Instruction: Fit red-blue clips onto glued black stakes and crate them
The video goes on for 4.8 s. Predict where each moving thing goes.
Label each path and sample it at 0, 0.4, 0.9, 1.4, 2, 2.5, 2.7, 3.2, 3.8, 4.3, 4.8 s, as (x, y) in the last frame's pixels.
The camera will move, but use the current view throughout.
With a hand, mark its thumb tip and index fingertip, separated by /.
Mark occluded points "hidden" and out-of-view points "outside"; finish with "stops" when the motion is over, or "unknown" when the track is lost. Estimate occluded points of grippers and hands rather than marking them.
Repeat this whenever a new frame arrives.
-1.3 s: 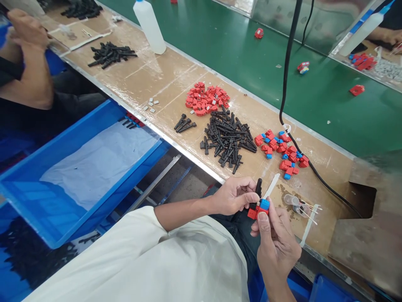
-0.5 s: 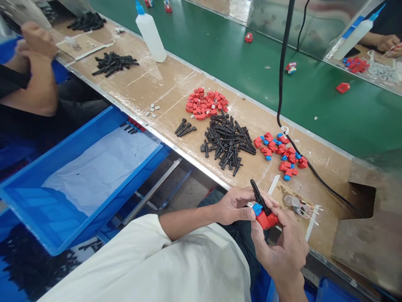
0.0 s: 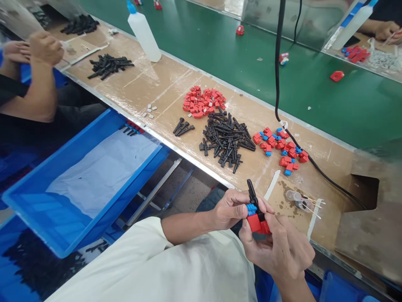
black plastic stake: (253, 197) (253, 198) (254, 200) (265, 197) (267, 239) outside outside outside outside outside outside
red and blue clip: (256, 220) (255, 220) (269, 220) (273, 217) (277, 265) outside outside outside outside outside outside
left hand: (249, 210)/(263, 217) (248, 210)/(261, 216) (252, 208)/(270, 211) (265, 204)/(276, 215) (276, 259)/(288, 249) outside outside outside outside outside outside
right hand: (247, 217)/(261, 214) (248, 217)/(263, 214) (275, 218)/(257, 217) (274, 207)/(258, 219) (293, 272)/(256, 256) outside outside outside outside outside outside

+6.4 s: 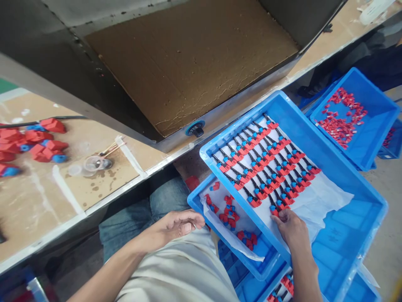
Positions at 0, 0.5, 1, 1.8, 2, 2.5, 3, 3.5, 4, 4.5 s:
left hand: (193, 226)/(204, 227) (190, 227)/(202, 226) (175, 250)/(193, 243) (183, 242)/(196, 238) (189, 235)/(199, 234) (205, 225)/(210, 224) (214, 229)/(213, 236) (215, 241)/(210, 251) (202, 250)/(201, 257) (192, 258)/(192, 261)
right hand: (274, 215)/(280, 220) (274, 215)/(278, 218) (275, 214)/(279, 217) (275, 216)/(280, 218) (292, 216)/(296, 216) (308, 223)/(308, 224) (307, 220)/(304, 215) (302, 218)/(294, 218) (299, 217)/(295, 217) (298, 214)/(297, 216)

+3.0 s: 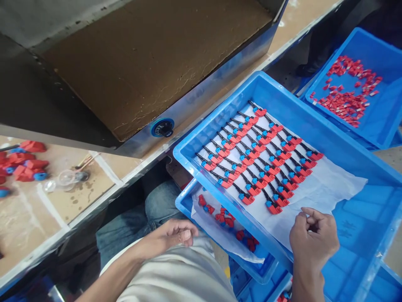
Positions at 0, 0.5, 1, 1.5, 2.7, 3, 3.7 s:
left hand: (192, 233)/(197, 239) (190, 246)/(192, 256) (174, 257)/(181, 264) (160, 267)/(172, 269) (183, 225)/(180, 240) (185, 227)/(184, 242) (100, 266)/(137, 257)
right hand: (304, 213)/(302, 208) (298, 212)/(290, 212) (295, 211)/(292, 211) (294, 208)/(294, 210) (291, 204)/(288, 205) (290, 205)/(287, 205) (142, 218)/(145, 217)

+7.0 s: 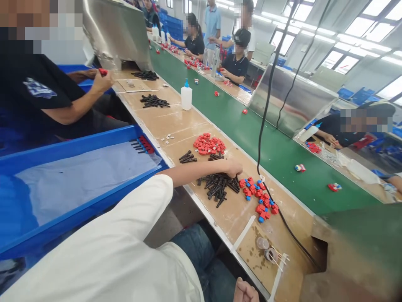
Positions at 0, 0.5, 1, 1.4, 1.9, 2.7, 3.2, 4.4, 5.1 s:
black plastic stake: hidden (242, 173) (255, 243) (253, 261) (238, 289) (248, 257) (256, 244) (261, 245) (267, 246)
left hand: (231, 176)/(236, 179) (233, 175)/(239, 173) (246, 238)/(245, 237) (250, 270)/(251, 262) (236, 295)/outside (249, 258)/(246, 265) (259, 246)/(255, 253) (267, 247)/(259, 253) (275, 249)/(265, 251)

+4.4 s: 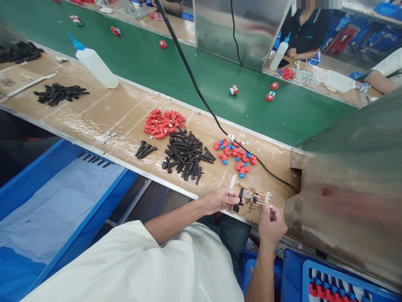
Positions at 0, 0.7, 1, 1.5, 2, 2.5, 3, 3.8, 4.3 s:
black plastic stake: (239, 200) (246, 196) (247, 195) (252, 197) (252, 199) (250, 199) (248, 199) stops
wooden cotton swab: (264, 204) (264, 203) (264, 203) (274, 212) (267, 215) (262, 212) (256, 216) (256, 212) (254, 218)
left hand: (242, 201)/(240, 205) (250, 198)/(246, 200) (251, 195)/(247, 198) (256, 196)/(253, 200) (256, 198)/(253, 202) (253, 200)/(251, 204) (252, 199)/(247, 204) (250, 200)/(248, 204) (247, 198)/(247, 202)
right hand: (266, 204)/(263, 205) (272, 203)/(267, 205) (270, 204)/(268, 204) (278, 214)/(276, 212) (271, 216)/(266, 215) (266, 212)/(262, 212) (256, 217)/(250, 211) (257, 215)/(253, 210) (257, 223)/(251, 220)

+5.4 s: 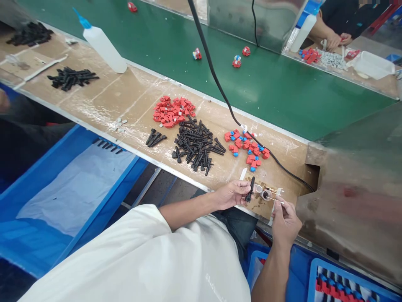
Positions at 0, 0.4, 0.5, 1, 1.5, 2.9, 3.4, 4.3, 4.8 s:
black plastic stake: (251, 189) (228, 180) (225, 178) (223, 175) (225, 174) (234, 182) (233, 183) (244, 191) (245, 190)
red and blue clip: (254, 165) (254, 165) (254, 165) (258, 160) (274, 163) (265, 202) (272, 218) (252, 209) (247, 206)
left hand: (252, 191)/(252, 192) (231, 179)/(231, 181) (227, 178)/(227, 180) (224, 174)/(227, 177) (224, 171)/(229, 176) (235, 181)/(238, 185) (235, 182)/(237, 186) (250, 190)/(240, 194) (251, 193)/(240, 194)
right hand: (277, 201)/(275, 198) (282, 202)/(288, 199) (281, 193)/(285, 190) (253, 162)/(258, 159) (270, 160)/(263, 156) (267, 210)/(263, 204) (263, 226)/(269, 216) (256, 208)/(255, 196) (248, 211)/(256, 196)

